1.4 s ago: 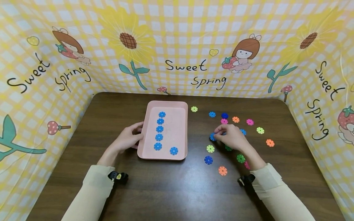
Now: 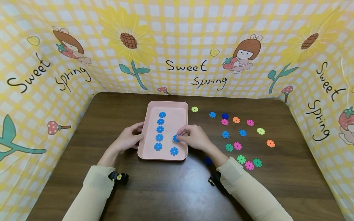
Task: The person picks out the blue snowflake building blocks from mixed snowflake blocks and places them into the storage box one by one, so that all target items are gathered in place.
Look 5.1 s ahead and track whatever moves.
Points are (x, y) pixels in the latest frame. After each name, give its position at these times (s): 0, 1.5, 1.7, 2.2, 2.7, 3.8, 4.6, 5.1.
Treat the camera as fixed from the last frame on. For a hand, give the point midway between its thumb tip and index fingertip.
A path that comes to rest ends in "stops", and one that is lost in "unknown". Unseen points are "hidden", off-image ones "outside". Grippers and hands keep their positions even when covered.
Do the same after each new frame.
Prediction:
blue snowflake block: (226, 134) (226, 134) (226, 134) (226, 134) (226, 134) (209, 128) (184, 128) (177, 130)
right hand: (171, 136) (200, 126) (209, 125) (219, 131) (219, 134) (203, 125) (178, 126) (171, 128)

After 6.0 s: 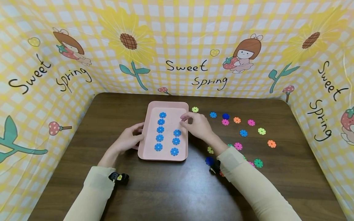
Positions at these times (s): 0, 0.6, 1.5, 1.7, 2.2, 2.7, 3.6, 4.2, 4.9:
blue snowflake block: (213, 115) (213, 115) (213, 114) (213, 115) (213, 115) (208, 114) (182, 119) (178, 123) (180, 124)
right hand: (175, 120) (192, 113) (207, 113) (206, 114) (206, 115) (201, 111) (176, 117) (171, 123) (178, 116)

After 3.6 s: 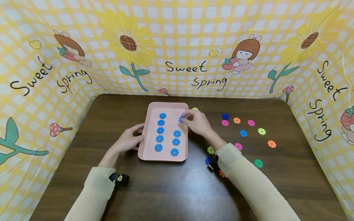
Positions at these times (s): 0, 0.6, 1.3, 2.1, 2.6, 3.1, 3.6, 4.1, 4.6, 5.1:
blue snowflake block: (243, 133) (243, 133) (243, 133) (243, 133) (243, 133) (243, 133) (243, 133) (233, 129) (210, 121) (188, 115)
right hand: (176, 118) (170, 124) (178, 117) (215, 119) (231, 126) (235, 133) (236, 133) (227, 126) (205, 119) (184, 113)

